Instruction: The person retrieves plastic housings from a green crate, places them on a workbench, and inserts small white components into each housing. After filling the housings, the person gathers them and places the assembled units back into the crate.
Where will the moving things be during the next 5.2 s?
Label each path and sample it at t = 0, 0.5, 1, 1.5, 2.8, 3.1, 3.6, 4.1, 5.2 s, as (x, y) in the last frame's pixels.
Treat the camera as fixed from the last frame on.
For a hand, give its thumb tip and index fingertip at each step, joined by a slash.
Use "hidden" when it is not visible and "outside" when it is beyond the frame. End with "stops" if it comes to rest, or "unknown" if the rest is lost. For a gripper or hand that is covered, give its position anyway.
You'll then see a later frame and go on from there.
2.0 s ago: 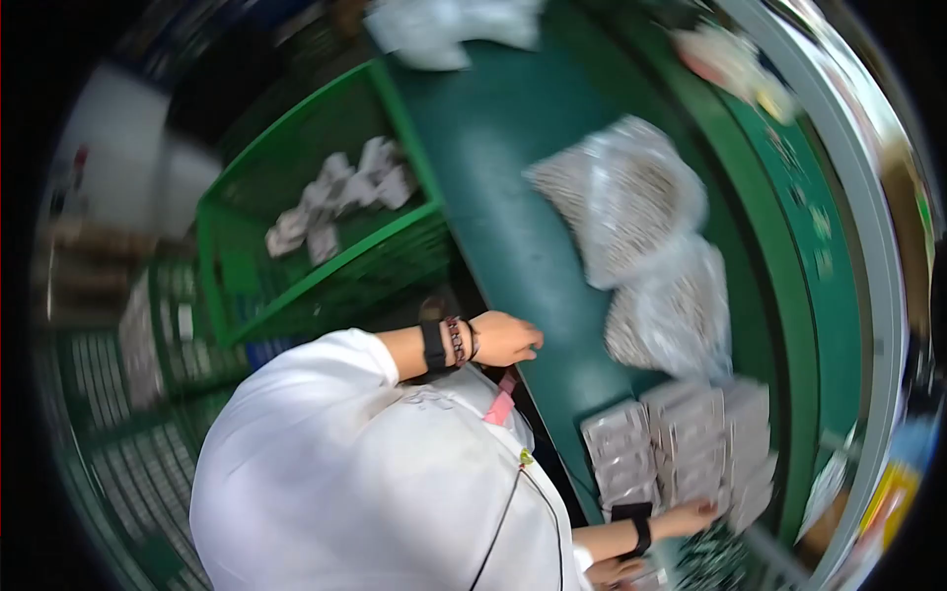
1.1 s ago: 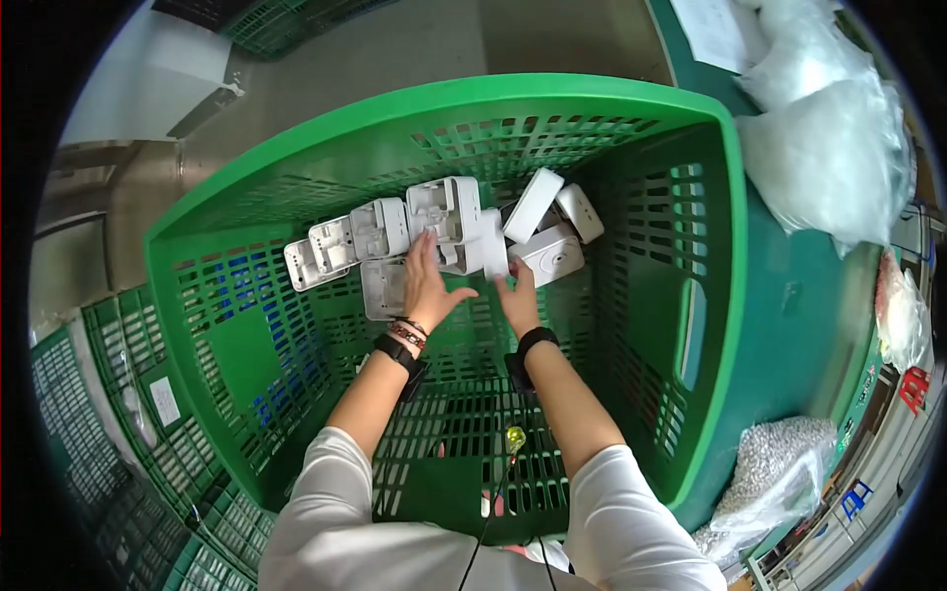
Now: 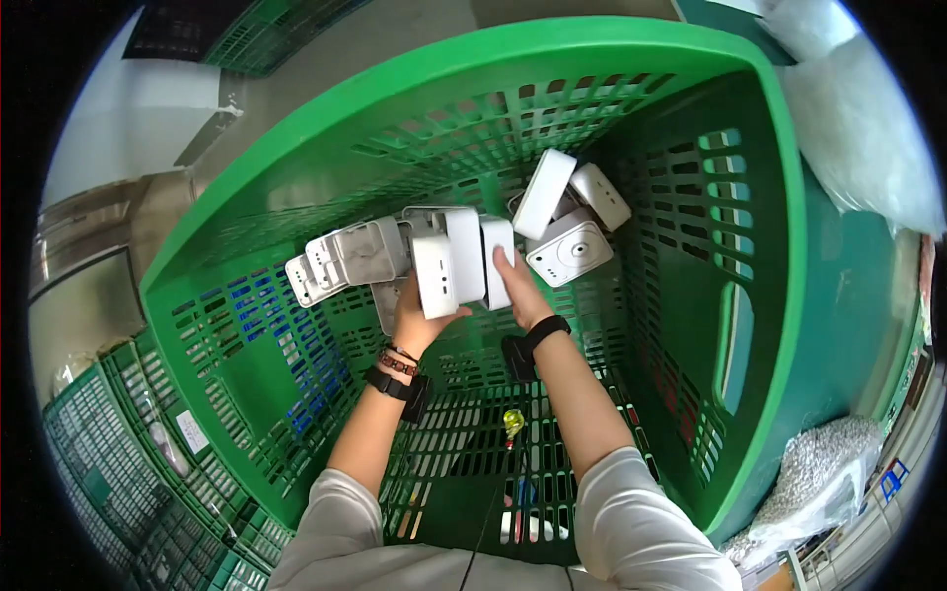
white plastic housing: (435, 275) outside (734, 579) (736, 556) (719, 503) (723, 536) stops
white plastic housing: (465, 254) hidden (730, 580) (691, 540) (706, 554) stops
white plastic housing: (499, 262) hidden (703, 579) (679, 550) (695, 554) (692, 574) stops
white plastic housing: (388, 303) (388, 303) (388, 303) (388, 303) (388, 303) (388, 303) (399, 297) (492, 297) (363, 448)
white plastic housing: (570, 251) (570, 251) (570, 251) (570, 251) (570, 251) (570, 251) (570, 251) (570, 251) (537, 310)
left hand: (468, 313)/(442, 270) outside (691, 585)/(712, 567) (709, 562)/(720, 544) (690, 531)/(694, 522) (701, 551)/(702, 544) (424, 315)/(413, 311) (506, 340)/(499, 327) (389, 501)/(376, 486)
right hand: (499, 244)/(490, 241) outside/(815, 495) (696, 568)/(702, 544) (677, 544)/(676, 532) (688, 545)/(693, 541) (645, 551)/(649, 546) (519, 557)/(520, 552) (514, 583)/(508, 575) (538, 357)/(566, 329)

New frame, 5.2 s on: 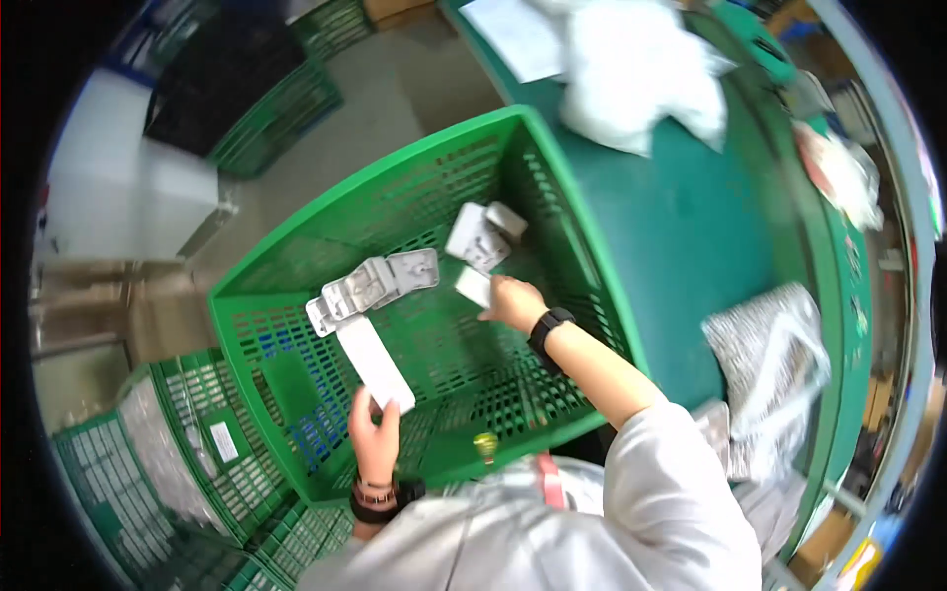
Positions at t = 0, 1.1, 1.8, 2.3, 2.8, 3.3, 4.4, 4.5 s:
white plastic housing: (376, 365) (682, 330) (695, 353) (661, 270) (666, 321) (703, 353) stops
white plastic housing: (476, 287) (694, 374) (704, 392) stops
left hand: (395, 402)/(385, 391) (663, 366)/(659, 353) (696, 324)/(711, 323) (635, 248)/(648, 201) (637, 310)/(660, 268) (753, 365)/(768, 360) (779, 351)/(784, 328) (779, 349)/(783, 326)
right hand: (483, 315)/(497, 293) (681, 343)/(689, 348) (728, 449)/(729, 442) (716, 519)/(717, 516) (678, 472)/(691, 468) (678, 477)/(694, 469) (682, 466)/(684, 463) (682, 468)/(683, 464)

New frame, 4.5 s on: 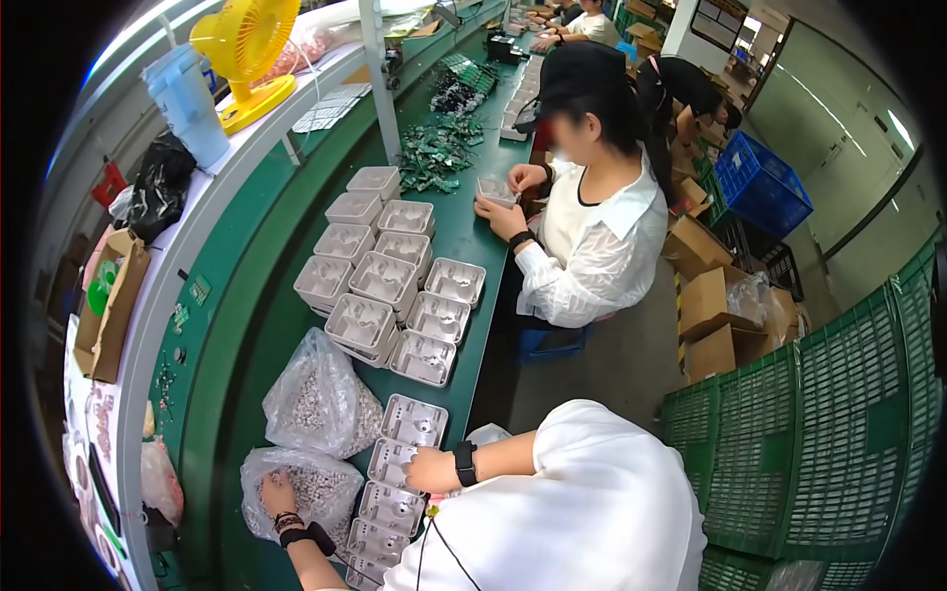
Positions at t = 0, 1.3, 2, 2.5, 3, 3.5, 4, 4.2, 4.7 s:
handful of small white components: hidden (366, 506) (359, 505) (380, 497) (417, 506) (391, 538) (394, 546) (389, 550) (385, 538)
left hand: (282, 473)/(270, 478) (348, 502)/(373, 503) (339, 501)/(361, 498) (373, 494)/(386, 494) (413, 497)/(426, 494) (379, 529)/(393, 529) (382, 542)/(394, 538) (377, 549)/(390, 544) (379, 540)/(391, 542)
right hand: (422, 482)/(419, 480) (352, 489)/(349, 490) (349, 486)/(344, 486) (376, 488)/(364, 480) (419, 501)/(410, 494) (410, 371)/(405, 367) (405, 405)/(401, 404) (407, 405)/(401, 405) (414, 399)/(402, 403)

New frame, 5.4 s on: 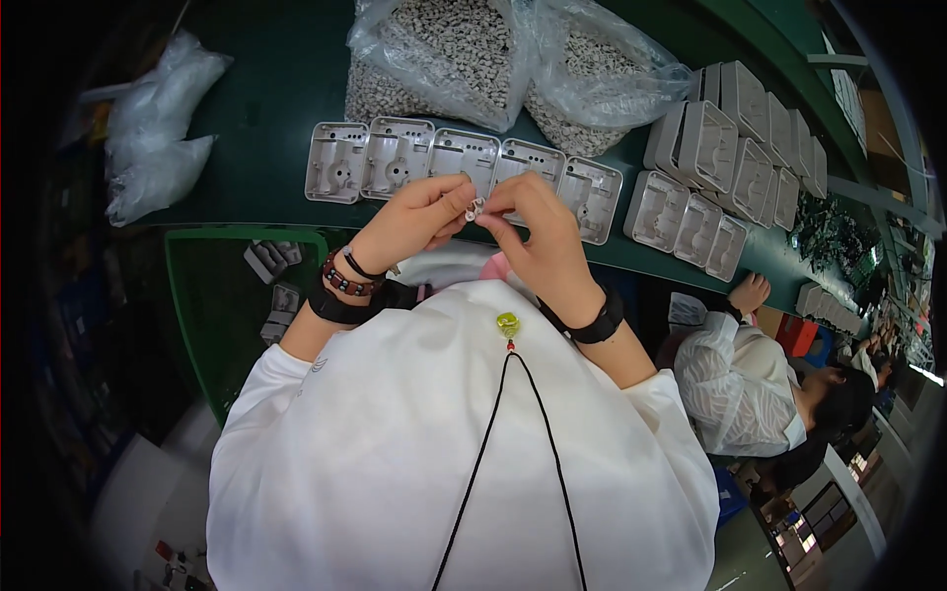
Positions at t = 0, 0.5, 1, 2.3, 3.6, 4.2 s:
handful of small white components: (471, 210) (407, 194) (370, 199) (367, 203) (364, 197) (350, 187)
left hand: (473, 189)/(463, 215) (420, 164)/(428, 189) (375, 171)/(386, 186) (370, 173)/(382, 180) (360, 156)/(382, 179) (361, 188)/(366, 186)
right hand: (487, 223)/(492, 203) (530, 171)/(536, 166) (546, 165)/(547, 158) (497, 146)/(500, 141) (382, 191)/(372, 179) (367, 188)/(369, 178)

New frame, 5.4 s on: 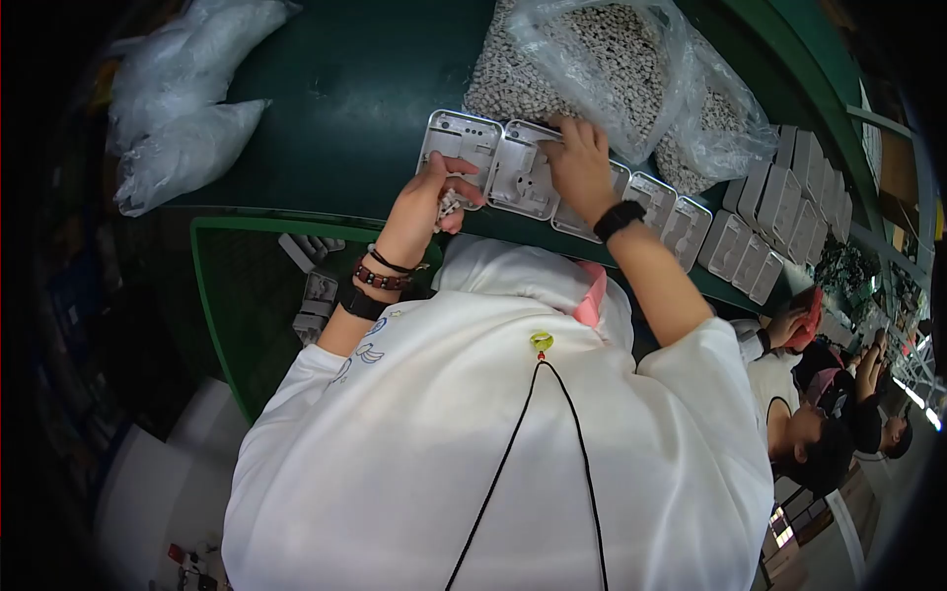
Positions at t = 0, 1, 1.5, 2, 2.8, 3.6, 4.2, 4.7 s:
white plastic housing: (459, 154) (459, 154) (459, 159) (467, 158) (410, 150) stops
handful of small white components: (450, 204) (466, 192) hidden hidden hidden hidden hidden hidden
handful of small white components: hidden hidden hidden hidden hidden (660, 154) (699, 239) (690, 257)
left hand: (443, 152)/(474, 170) (461, 178)/(465, 188) (412, 162)/(414, 161) (415, 156)/(417, 150) (651, 57)/(643, 41) (661, 126)/(681, 150) (711, 200)/(728, 225) (705, 242)/(690, 260)
right hand: (550, 152)/(543, 142) (473, 185)/(475, 173) (485, 132)/(485, 126) (546, 145)/(537, 129) (666, 104)/(673, 90) (684, 164)/(687, 156) (702, 258)/(715, 250) (719, 270)/(729, 264)

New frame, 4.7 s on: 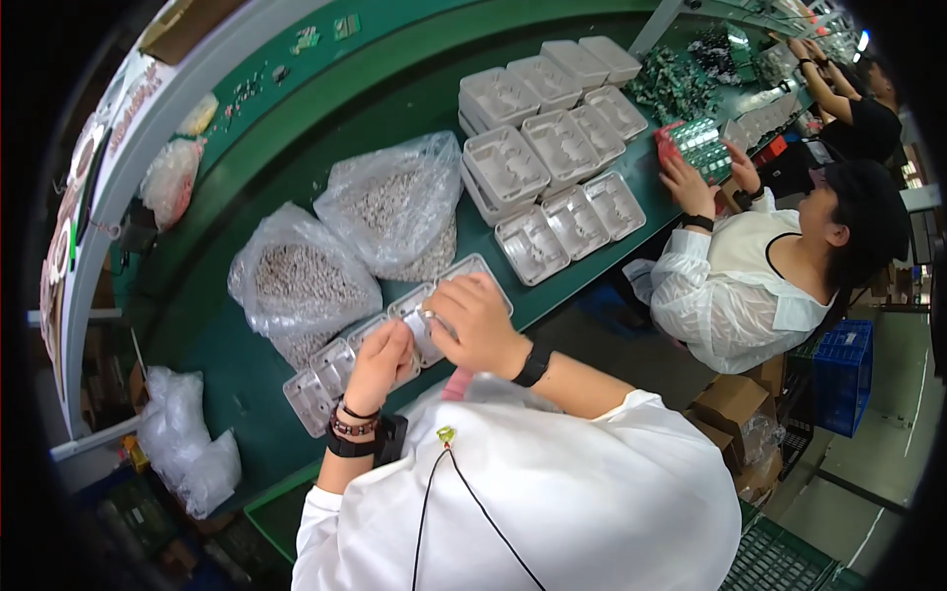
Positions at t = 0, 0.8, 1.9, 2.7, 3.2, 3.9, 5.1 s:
white plastic housing: (476, 285) (476, 285) (455, 320) (453, 311) stops
handful of small white components: (402, 352) (470, 314) (439, 351) (402, 354) (399, 345) (402, 359) (369, 373)
left hand: (402, 330)/(409, 352) (471, 310)/(481, 328) (445, 341)/(442, 337) (376, 327)/(418, 334) (383, 332)/(410, 342) (400, 353)/(413, 354) (365, 364)/(370, 358)
right hand: (433, 330)/(433, 317) (479, 326)/(480, 318) (442, 300)/(437, 301) (408, 355)/(402, 344) (401, 341)/(394, 327) (406, 352)/(396, 347) (383, 332)/(371, 329)

